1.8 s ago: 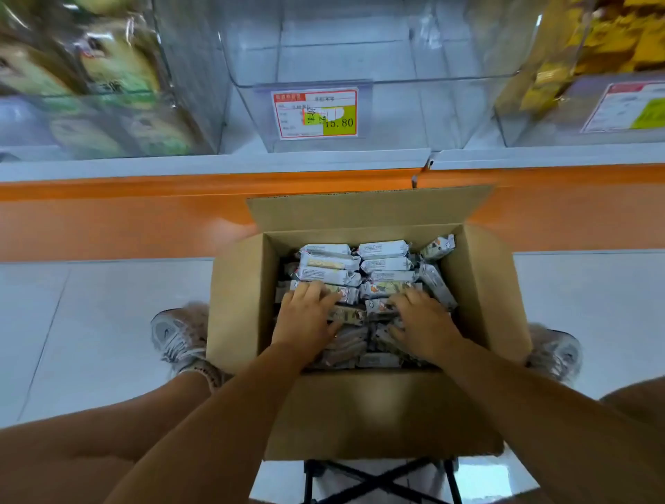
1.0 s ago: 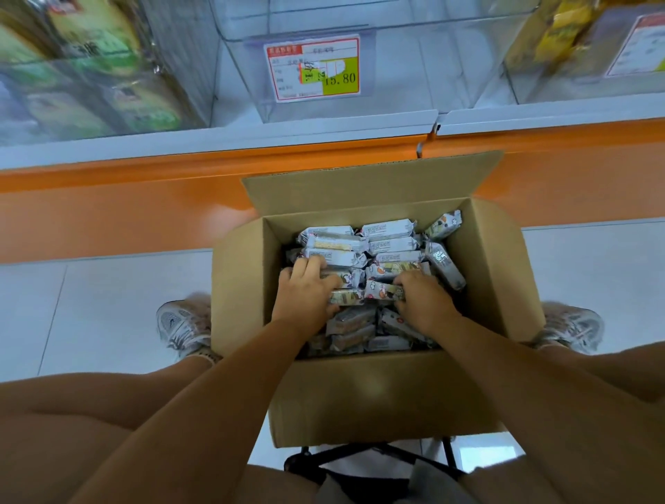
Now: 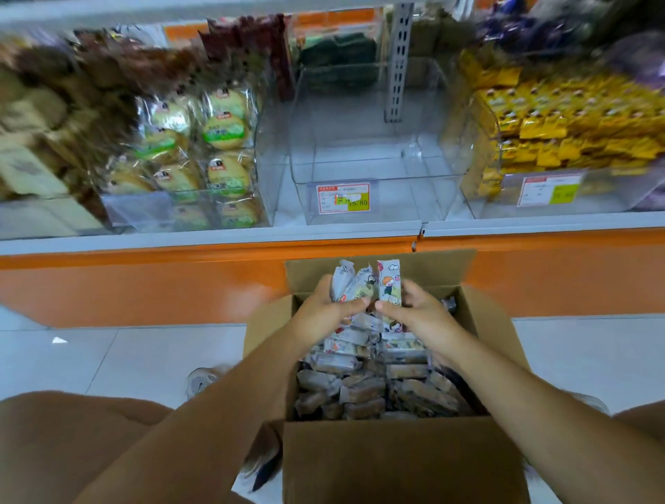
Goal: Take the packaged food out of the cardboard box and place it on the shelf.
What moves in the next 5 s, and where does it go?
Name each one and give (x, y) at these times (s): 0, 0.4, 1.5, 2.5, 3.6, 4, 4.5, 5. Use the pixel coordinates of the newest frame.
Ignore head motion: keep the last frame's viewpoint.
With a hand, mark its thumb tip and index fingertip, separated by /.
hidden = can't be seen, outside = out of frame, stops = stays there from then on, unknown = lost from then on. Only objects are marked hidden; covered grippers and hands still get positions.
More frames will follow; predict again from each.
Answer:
white cartoon snack packet: (390, 291) (388, 171) (319, 150) stops
white cartoon snack packet: (359, 288) (308, 145) (262, 107) (345, 139) (335, 147) stops
white cartoon snack packet: (342, 281) (277, 130) (236, 97) (273, 123) (269, 108) (295, 139) (321, 134) (364, 130)
left hand: (371, 297)/(355, 280) (318, 150)/(299, 145) (271, 105)/(257, 102) (310, 127)/(304, 128) (286, 115)/(290, 111) (306, 160)/(294, 112) (306, 152)/(303, 124) (301, 158)/(276, 117)
right hand: (375, 302)/(377, 283) (387, 190)/(390, 168) (325, 151)/(323, 133) (356, 155)/(338, 120) (328, 164)/(331, 149) (317, 93)/(303, 92) (352, 149)/(346, 121) (378, 130)/(374, 124)

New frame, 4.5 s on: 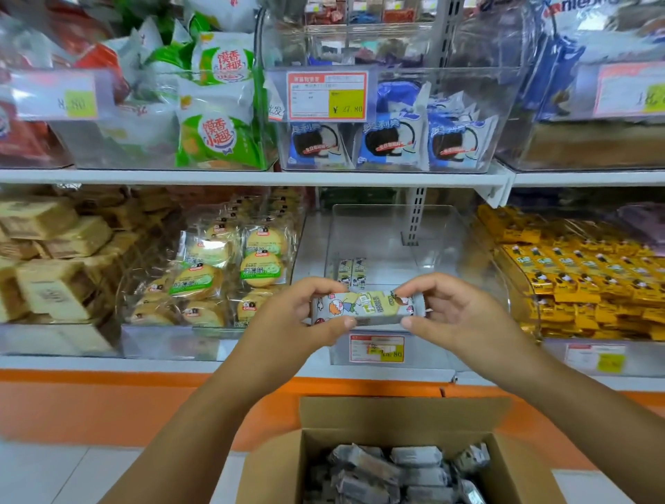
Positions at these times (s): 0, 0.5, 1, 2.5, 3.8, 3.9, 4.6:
white cartoon snack packet: (369, 306) (394, 270) (374, 274) hidden (373, 275) stops
white cartoon snack packet: hidden hidden hidden hidden (407, 459) (412, 452) (400, 262)
white cartoon snack packet: hidden hidden hidden (371, 497) (379, 456) (383, 452) (315, 289)
white cartoon snack packet: hidden hidden hidden hidden (352, 457) (351, 453) (287, 282)
left hand: (350, 319)/(350, 291) (336, 307)/(313, 261) (336, 315)/(338, 275) outside/(349, 472) (393, 458)/(382, 433) (402, 454)/(389, 423) (331, 269)/(310, 249)
right hand: (399, 322)/(396, 299) (405, 269)/(401, 261) (371, 294)/(372, 276) outside/(385, 464) (408, 477)/(408, 437) (402, 478)/(408, 430) (405, 278)/(406, 280)

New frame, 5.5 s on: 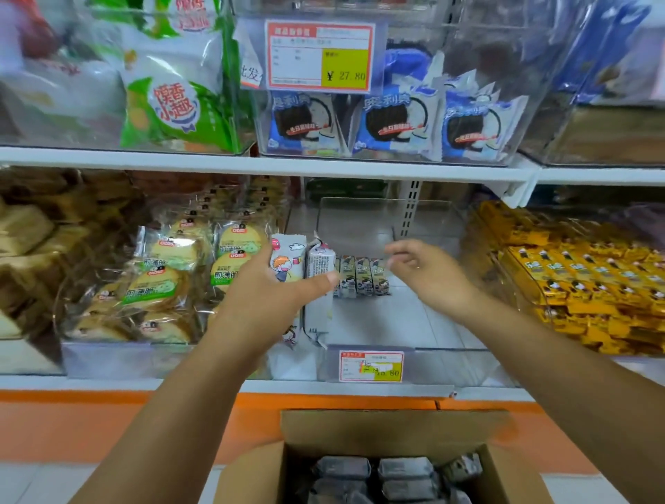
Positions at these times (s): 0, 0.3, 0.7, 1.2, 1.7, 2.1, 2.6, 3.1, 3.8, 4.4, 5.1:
white cartoon snack packet: (319, 291) (364, 291) (382, 290) (405, 274) (395, 277) stops
white cartoon snack packet: (288, 281) (318, 299) (319, 287) (291, 275) (311, 265) (367, 284) (425, 270) (411, 277) stops
left hand: (339, 265)/(294, 228) (368, 283)/(368, 270) (367, 283)/(354, 265) (298, 267)/(301, 248) (318, 259)/(321, 235) (372, 274)/(365, 255) (325, 303)/(293, 259) (320, 313)/(322, 268) (316, 449)/(323, 408) outside outside
right hand: (387, 260)/(381, 250) (382, 334)/(373, 283) (397, 323)/(393, 293) (402, 280)/(418, 282) (393, 280)/(403, 263) (367, 337)/(371, 267) (429, 286)/(428, 267) (405, 299)/(418, 278) (469, 373)/(464, 358) outside outside

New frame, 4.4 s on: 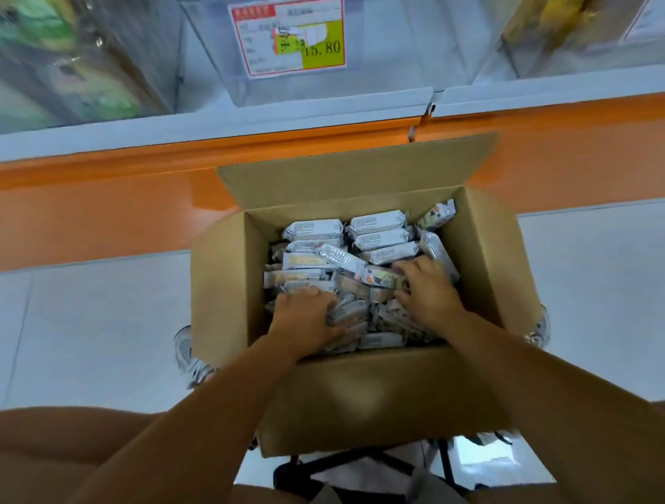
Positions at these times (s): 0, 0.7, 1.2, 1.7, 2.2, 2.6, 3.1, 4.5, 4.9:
white cartoon snack packet: (384, 277) (409, 294) (378, 247) (369, 248) hidden outside outside outside outside
white cartoon snack packet: hidden (353, 316) (365, 296) (333, 275) hidden hidden hidden hidden hidden
white cartoon snack packet: hidden hidden (338, 284) (300, 260) outside outside outside outside outside
left hand: (347, 323)/(335, 301) (350, 327)/(335, 291) (365, 281)/(356, 253) (352, 237)/(345, 229) outside outside outside outside outside
right hand: (394, 287)/(396, 260) (409, 330)/(416, 290) (354, 271)/(363, 252) (369, 278)/(386, 214) outside outside outside outside outside

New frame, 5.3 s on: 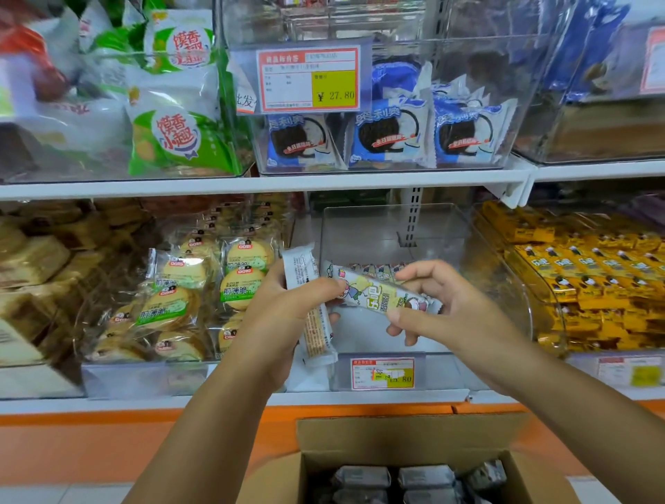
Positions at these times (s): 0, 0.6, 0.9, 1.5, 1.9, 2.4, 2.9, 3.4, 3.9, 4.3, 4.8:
white cartoon snack packet: (382, 294) (362, 318) (347, 323) (339, 330) stops
white cartoon snack packet: (309, 303) (285, 318) (280, 321) (286, 322) (354, 335) (399, 362) (397, 348) (386, 319) (386, 286) (361, 327) (358, 330)
white cartoon snack packet: hidden hidden hidden hidden hidden (353, 360) (332, 356) (299, 326) (267, 279) (288, 302) (303, 307)
left hand: (344, 286)/(327, 270) (330, 312)/(311, 286) (320, 320)/(306, 291) (330, 311)/(311, 291) (392, 295)/(351, 287) (396, 331)/(370, 294) (370, 311)/(363, 294) (345, 295)/(339, 272) (315, 273)/(295, 271) (304, 294)/(314, 277) (314, 303)/(317, 279)
right hand: (387, 312)/(392, 278) (364, 325)/(371, 319) (347, 339)/(347, 309) (352, 325)/(345, 293) (358, 394)/(381, 349) (415, 373)/(386, 349) (401, 360)/(391, 334) (395, 319)/(374, 300) (393, 277)/(395, 258) (365, 319)/(359, 293) (365, 304)/(360, 288)

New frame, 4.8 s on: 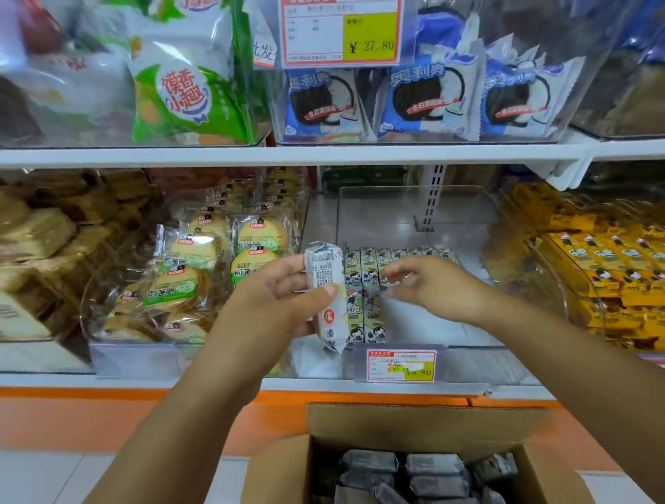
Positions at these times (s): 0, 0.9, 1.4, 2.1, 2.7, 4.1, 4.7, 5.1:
white cartoon snack packet: (328, 296) (493, 350) (449, 276) (394, 315) (394, 326) hidden hidden hidden
white cartoon snack packet: (389, 496) (389, 496) (389, 496) (389, 496) (389, 496) (401, 492) outside outside
left hand: (332, 289)/(335, 263) (402, 303)/(403, 288) (351, 295)/(325, 239) (344, 314)/(346, 264) (345, 317)/(343, 269) outside outside outside
right hand: (383, 291)/(377, 274) (447, 352)/(451, 312) (449, 266)/(453, 226) (392, 312)/(384, 290) (370, 312)/(346, 292) outside/(407, 492) outside outside

